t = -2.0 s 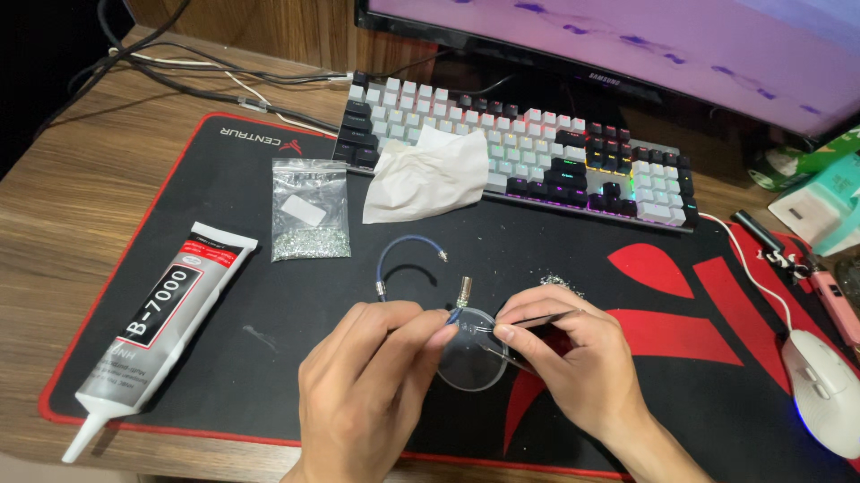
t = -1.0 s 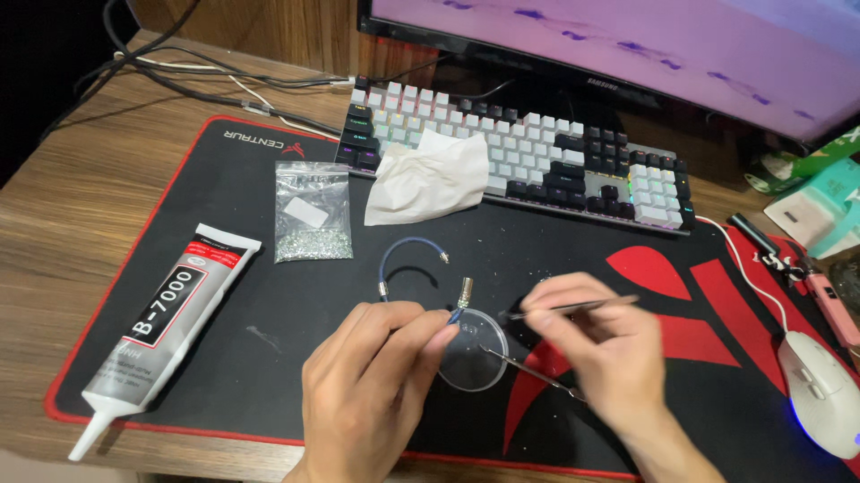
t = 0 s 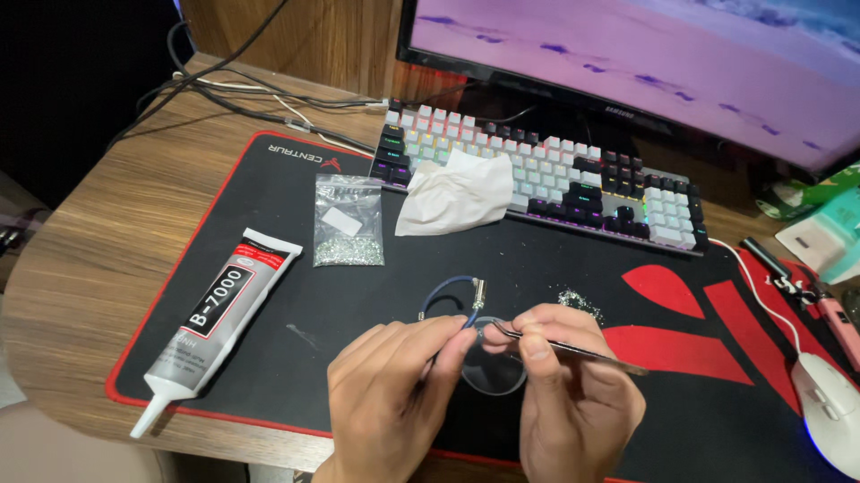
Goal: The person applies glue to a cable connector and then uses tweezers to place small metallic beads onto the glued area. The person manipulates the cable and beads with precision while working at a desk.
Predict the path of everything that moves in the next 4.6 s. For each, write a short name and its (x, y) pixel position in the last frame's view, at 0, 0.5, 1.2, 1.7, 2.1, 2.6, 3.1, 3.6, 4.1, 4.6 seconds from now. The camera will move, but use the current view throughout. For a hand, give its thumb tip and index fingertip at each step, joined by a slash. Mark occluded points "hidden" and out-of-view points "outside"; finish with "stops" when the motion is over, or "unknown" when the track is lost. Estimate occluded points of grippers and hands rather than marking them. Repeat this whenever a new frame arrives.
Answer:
left hand: (464, 335)/(459, 325) (475, 343)/(471, 335) (472, 342)/(466, 339) (471, 341)/(468, 335) (469, 341)/(468, 339) (471, 342)/(469, 337) (474, 342)/(474, 334) (473, 345)/(468, 338) stops

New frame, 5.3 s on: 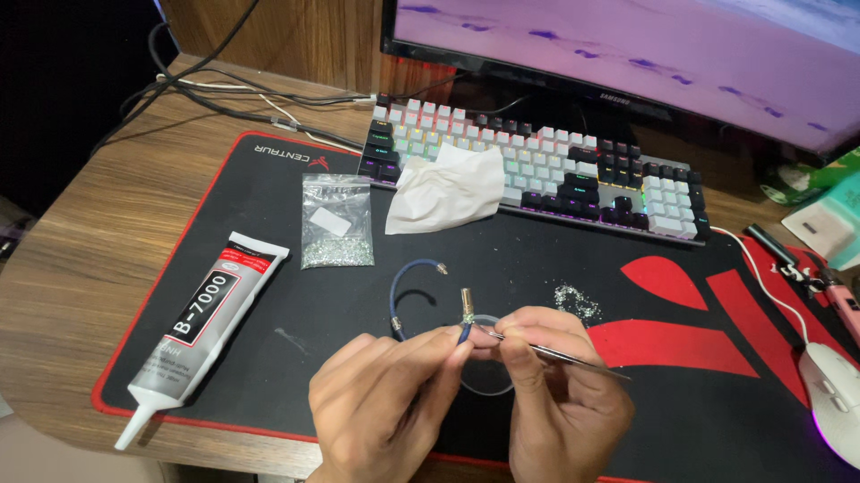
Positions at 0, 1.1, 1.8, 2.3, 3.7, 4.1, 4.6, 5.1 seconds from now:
blue cable with metal connectors: (395, 322) (503, 158) (562, 181) (534, 180) (529, 177) (537, 171) (536, 182) (536, 184)
curved metal tweezers: (551, 353) (804, 172) (694, 226) (686, 228) (665, 222) (693, 220) (678, 227) (677, 228)
left hand: (462, 346)/(456, 339) (579, 196)/(574, 185) (557, 208)/(559, 202) (560, 214)/(559, 208) (556, 212)/(555, 209) (563, 207)/(562, 202) (563, 214)/(562, 208) (566, 221)/(565, 216)
right hand: (513, 341)/(512, 338) (735, 136)/(723, 144) (649, 210)/(641, 210) (643, 213)/(639, 212) (630, 208)/(623, 211) (645, 199)/(632, 203) (641, 211)/(635, 212) (636, 215)/(632, 214)

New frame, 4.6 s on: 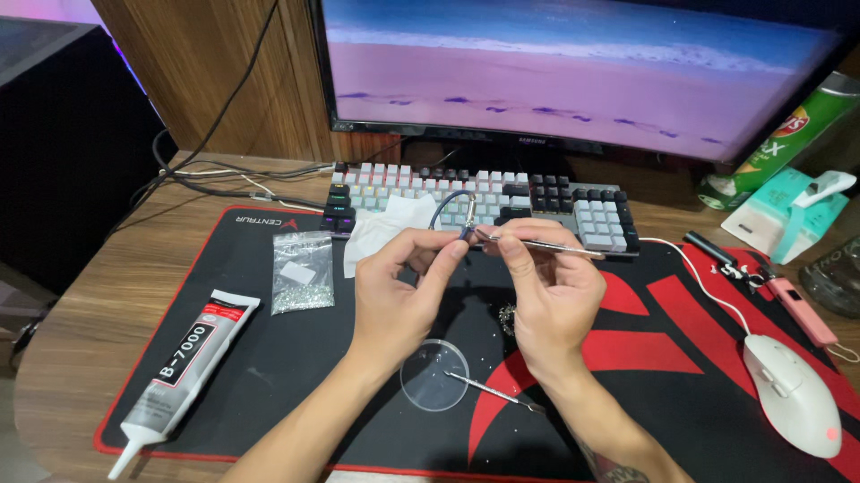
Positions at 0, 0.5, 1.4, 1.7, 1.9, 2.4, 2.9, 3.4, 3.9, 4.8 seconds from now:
blue cable with metal connectors: (433, 223) (434, 225) (431, 225) (429, 226) (429, 226) (417, 231) stops
curved metal tweezers: (540, 246) (539, 246) (538, 251) (537, 250) (539, 251) (535, 267) stops
right hand: (508, 236)/(507, 238) (506, 239)/(506, 239) (504, 242)/(503, 243) (503, 241)/(505, 242) (505, 241)/(505, 241) (499, 249)/(502, 250) stops

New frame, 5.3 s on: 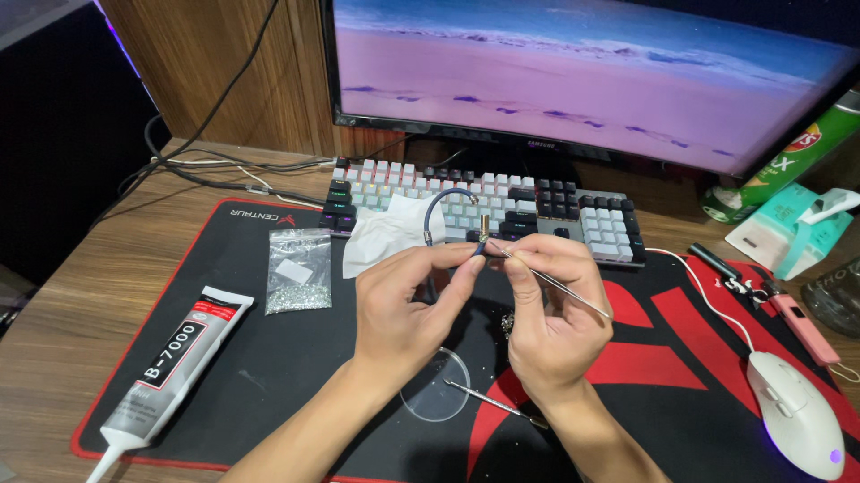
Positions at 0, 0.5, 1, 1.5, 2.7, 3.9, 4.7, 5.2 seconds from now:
blue cable with metal connectors: (427, 236) (427, 236) (427, 236) (427, 237) (466, 219) (450, 218) (482, 129) (472, 174)
curved metal tweezers: (551, 282) (548, 286) (549, 287) (549, 289) (576, 262) (563, 266) (586, 199) (575, 247)
left hand: (475, 263)/(475, 257) (477, 264)/(473, 259) (476, 264)/(473, 257) (475, 263)/(472, 256) (503, 272)/(504, 273) (488, 252)/(485, 258) (502, 188)/(504, 183) (501, 224)/(507, 214)
right hand: (517, 259)/(520, 259) (514, 263)/(519, 265) (515, 264)/(520, 267) (513, 266)/(519, 267) (550, 281)/(539, 262) (534, 280)/(531, 274) (551, 188)/(546, 182) (535, 237)/(537, 228)

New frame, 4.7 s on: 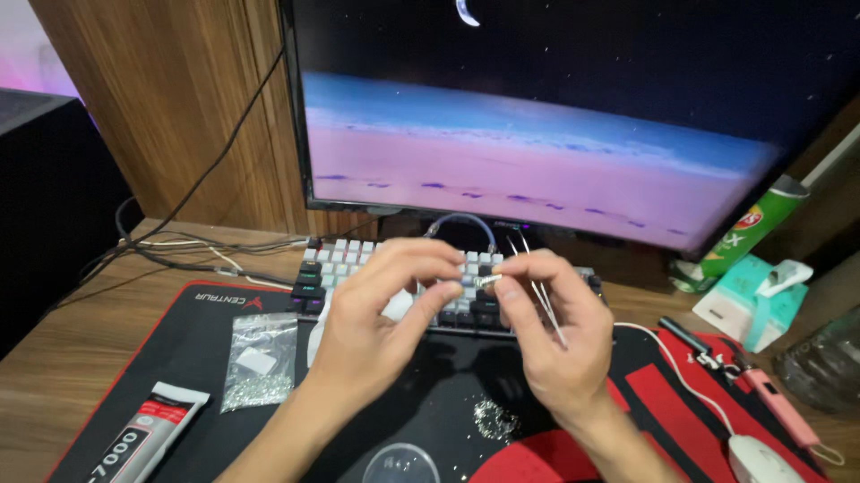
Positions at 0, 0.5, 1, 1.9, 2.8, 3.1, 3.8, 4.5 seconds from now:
blue cable with metal connectors: (437, 228) (432, 265) (434, 263) (434, 278) (431, 284) (470, 325) (462, 325) (440, 262)
curved metal tweezers: (540, 293) (537, 336) (533, 338) (531, 349) (532, 341) (530, 339) (530, 344) (526, 335)
left hand: (455, 287)/(457, 282) (459, 319)/(464, 309) (463, 327)/(461, 316) (448, 345)/(455, 321) (459, 327)/(462, 317) (461, 326)/(461, 317) (462, 328)/(462, 318) (467, 333)/(463, 310)
right hand: (506, 282)/(502, 275) (497, 325)/(499, 315) (495, 329)/(499, 319) (489, 333)/(496, 325) (494, 327)/(498, 321) (494, 328)/(497, 323) (496, 328)/(498, 328) (487, 325)/(489, 317)

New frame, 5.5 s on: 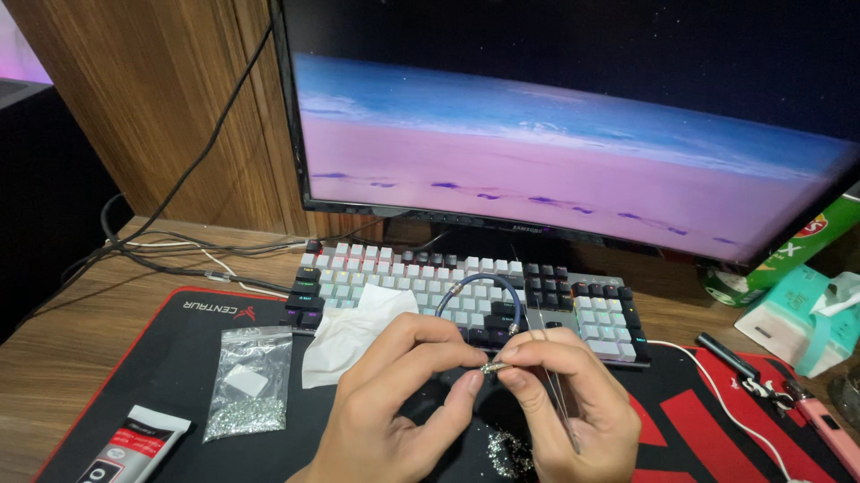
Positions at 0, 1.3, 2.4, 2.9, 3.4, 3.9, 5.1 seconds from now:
blue cable with metal connectors: (456, 288) (457, 289) (458, 288) (459, 288) (458, 309) (473, 349) (494, 376)
curved metal tweezers: (554, 380) (555, 378) (556, 380) (562, 380) (563, 380) (573, 373) (558, 384)
left hand: (474, 375)/(479, 359) (479, 378)/(482, 356) (479, 373)/(483, 360) (480, 376)/(487, 354) (486, 383)/(488, 357) (385, 324)/(424, 304) (491, 386)/(484, 373)
right hand: (506, 365)/(508, 359) (509, 366)/(511, 358) (509, 366)/(512, 359) (512, 365)/(518, 358) (517, 366)/(520, 360) (531, 358)/(533, 349) (515, 374)/(516, 365)

